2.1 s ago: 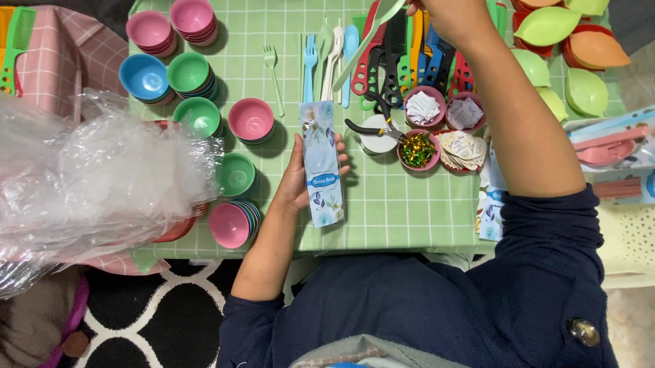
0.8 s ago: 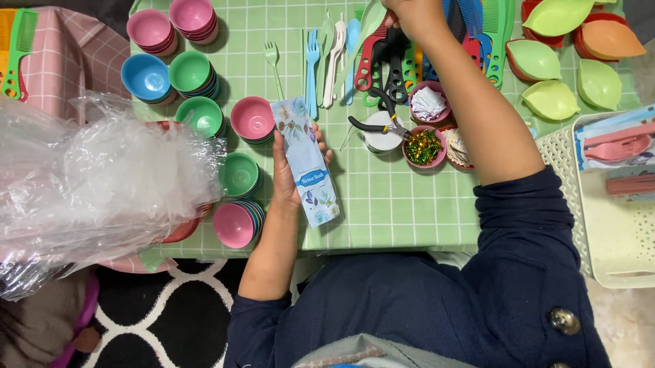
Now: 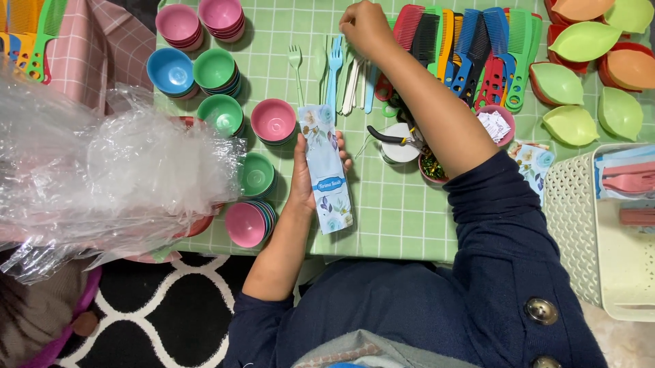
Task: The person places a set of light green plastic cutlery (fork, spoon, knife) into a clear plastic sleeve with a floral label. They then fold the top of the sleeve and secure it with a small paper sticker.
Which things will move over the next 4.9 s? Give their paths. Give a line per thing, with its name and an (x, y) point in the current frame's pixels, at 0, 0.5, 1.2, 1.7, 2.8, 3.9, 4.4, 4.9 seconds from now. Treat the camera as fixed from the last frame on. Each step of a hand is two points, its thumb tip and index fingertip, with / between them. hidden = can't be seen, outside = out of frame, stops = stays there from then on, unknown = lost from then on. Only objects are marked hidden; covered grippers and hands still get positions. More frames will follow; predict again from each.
clear sleeve with floral card: (325, 169) (325, 168) (326, 171) (324, 170) (326, 171) (334, 172) (353, 182) (379, 171)
light green plastic spoon: (323, 75) (323, 75) (323, 75) (323, 75) (337, 47) (338, 123) (366, 146) (402, 150)
white plastic fork and spoon: (352, 82) (353, 77) (364, 93) stops
left hand: (301, 135)/(338, 135) (302, 136)/(338, 135) (303, 136)/(339, 136) (302, 136)/(339, 136) (305, 136)/(345, 137) (310, 138)/(355, 137) (332, 145)/(373, 152) (384, 198)/(387, 170)
right hand: (341, 24)/(340, 29) (361, 40)/(364, 33) (376, 58)/(372, 61) (360, 35)/(361, 18) outside/(358, 8) (333, 70)/(333, 71) (365, 93)/(366, 94) (407, 99)/(410, 102)

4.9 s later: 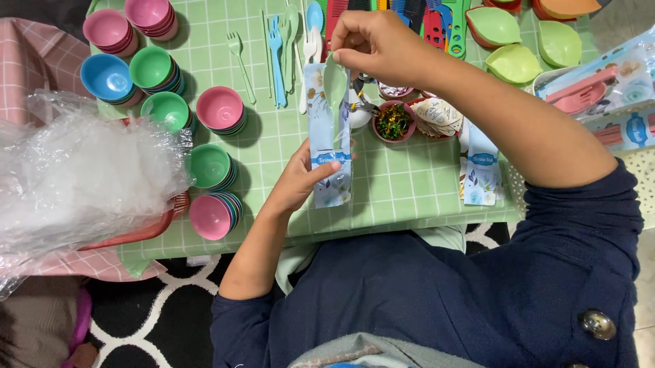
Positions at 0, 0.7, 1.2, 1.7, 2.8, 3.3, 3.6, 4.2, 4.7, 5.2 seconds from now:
clear sleeve with floral card: (329, 136) (349, 148) (353, 151) (351, 154) (351, 152) (351, 148) (351, 147) (349, 155) (334, 164) (315, 157)
light green plastic spoon: (336, 104) (361, 109) (368, 109) (367, 109) (365, 99) (360, 114) (362, 113) (358, 129) (342, 136) (321, 142)
left hand: (336, 161)/(338, 136) (347, 174)/(352, 164) (349, 179)/(355, 169) (348, 175)/(353, 172) (347, 187)/(350, 156) (347, 183)/(350, 158) (347, 180)/(351, 158) (347, 188)/(352, 169) (339, 143)/(362, 138) (291, 121)/(340, 129)
right hand: (334, 55)/(337, 57) (372, 64)/(368, 70) (380, 61)/(378, 65) (383, 59)/(379, 65) (378, 42)/(376, 46) (367, 68)/(364, 76) (370, 68)/(366, 75) (367, 84)/(358, 90) (348, 89)/(339, 92) (322, 91)/(317, 104)

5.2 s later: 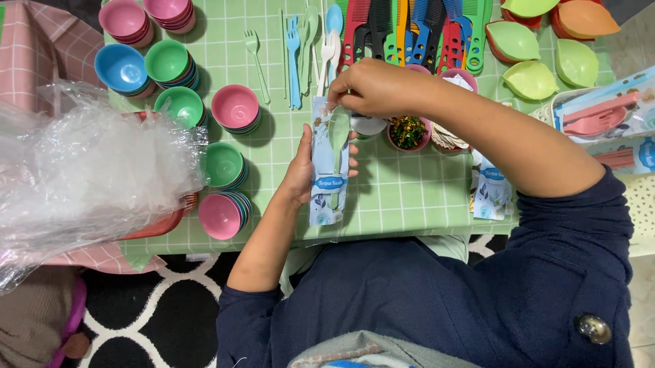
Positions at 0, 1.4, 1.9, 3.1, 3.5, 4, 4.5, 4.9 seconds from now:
clear sleeve with floral card: (330, 163) (300, 163) (300, 165) (308, 166) stops
light green plastic spoon: (338, 149) (305, 157) (306, 158) (314, 158) stops
light green plastic fork: (257, 64) (260, 72) (271, 15) (294, 124) (299, 141) (300, 156) (296, 161) (295, 161)
left hand: (307, 126)/(355, 136) (271, 132)/(319, 133) (272, 133)/(319, 135) (282, 131)/(329, 138) stops
right hand: (342, 98)/(335, 110) (244, 42)/(252, 29) outside (284, 78)/(279, 76) (289, 93)/(288, 94) (291, 110)/(289, 110) (284, 111)/(284, 117) (306, 130)/(294, 120)

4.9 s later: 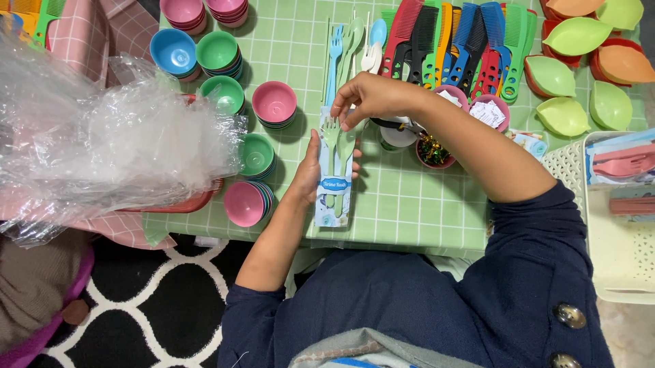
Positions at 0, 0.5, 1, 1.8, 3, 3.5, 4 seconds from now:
left hand: (316, 129)/(357, 143) (315, 129)/(358, 142) (317, 130)/(357, 145) (314, 129)/(355, 145) (346, 155)/(338, 134) (337, 155)/(329, 139) (341, 155)/(330, 138)
right hand: (343, 132)/(333, 121) (343, 130)/(333, 123) (346, 127)/(326, 117) (338, 129)/(327, 124) (334, 130)/(331, 123) (348, 132)/(343, 124) (342, 130)/(345, 130)

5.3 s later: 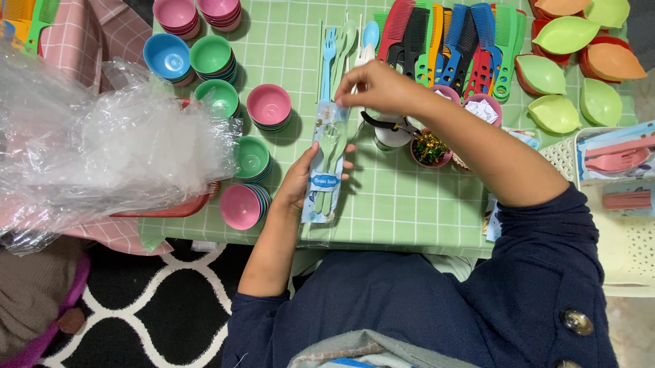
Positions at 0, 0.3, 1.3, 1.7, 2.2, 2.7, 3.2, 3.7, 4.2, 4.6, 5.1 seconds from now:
clear sleeve with floral card: (325, 164) (314, 157) (312, 158) (312, 159) (310, 158) (305, 156) (335, 165) (343, 167) (346, 167) (348, 166) (352, 149)
light green plastic spoon: (334, 162) (322, 153) (319, 152) (318, 152) (316, 152) (312, 152) (342, 162) (351, 163) (353, 163) (353, 163) (357, 147)
light green plastic fork: (324, 162) (313, 155) (312, 155) (311, 156) (310, 156) (304, 155) (334, 165) (343, 166) (346, 166) (348, 166) (351, 150)
light green chopsticks: (319, 60) (319, 60) (317, 73) (314, 63) (318, 18) (347, 99) (382, 57) (373, 68) (352, 106) (355, 111) (362, 104)
light blue plastic forks: (326, 65) (326, 65) (316, 71) (312, 68) (326, 72) stops
left hand: (319, 142)/(343, 140) (302, 136)/(328, 130) (297, 135)/(319, 127) (297, 135)/(319, 128) (294, 136)/(318, 128) (287, 135)/(315, 127) (317, 145)/(349, 137) (329, 146)/(361, 141) (331, 143)/(365, 141) (336, 142)/(366, 139) (336, 181)/(340, 167)
right hand: (340, 102)/(338, 103) (358, 38)/(358, 45) (327, 34)/(320, 26) (304, 30)/(311, 2) (318, 9)/outside (348, 95)/(345, 65) outside (376, 37)/outside (347, 79)/(345, 53) (347, 76)/(347, 66) (360, 63)/(359, 56)

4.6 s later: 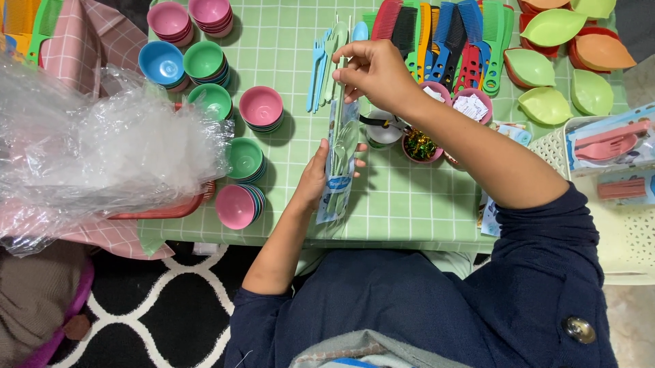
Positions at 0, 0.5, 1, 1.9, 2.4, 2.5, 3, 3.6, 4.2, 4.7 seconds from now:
clear sleeve with floral card: (339, 163) (342, 146) (344, 145) (339, 149) (342, 147) (342, 147) (346, 152) (346, 153) stops
light green plastic spoon: (344, 159) (347, 145) (349, 145) (344, 149) (347, 147) (347, 147) (351, 153) (351, 155) stops
light green plastic fork: (339, 163) (342, 148) (343, 148) (338, 151) (341, 150) (341, 150) (344, 156) (344, 158) stops
light green chopsticks: (340, 107) (347, 100) (353, 101) (353, 104) (356, 100) (357, 99) (361, 102) (361, 109) (366, 115) (362, 120)
left hand: (326, 139)/(356, 136) (328, 178)/(333, 164) (323, 179)/(330, 166) (318, 178)/(326, 164) (322, 175)/(327, 156) (322, 174)/(326, 156) (326, 181)/(333, 168) stops
right hand: (333, 74)/(332, 64) (345, 61)/(344, 55) (353, 54)/(353, 63) (364, 70)/(365, 63) (365, 59)/(369, 65) (367, 59)/(371, 64) (364, 62)/(371, 69) (365, 80)/(369, 79) (376, 91)/(370, 85) (375, 87)/(368, 82)

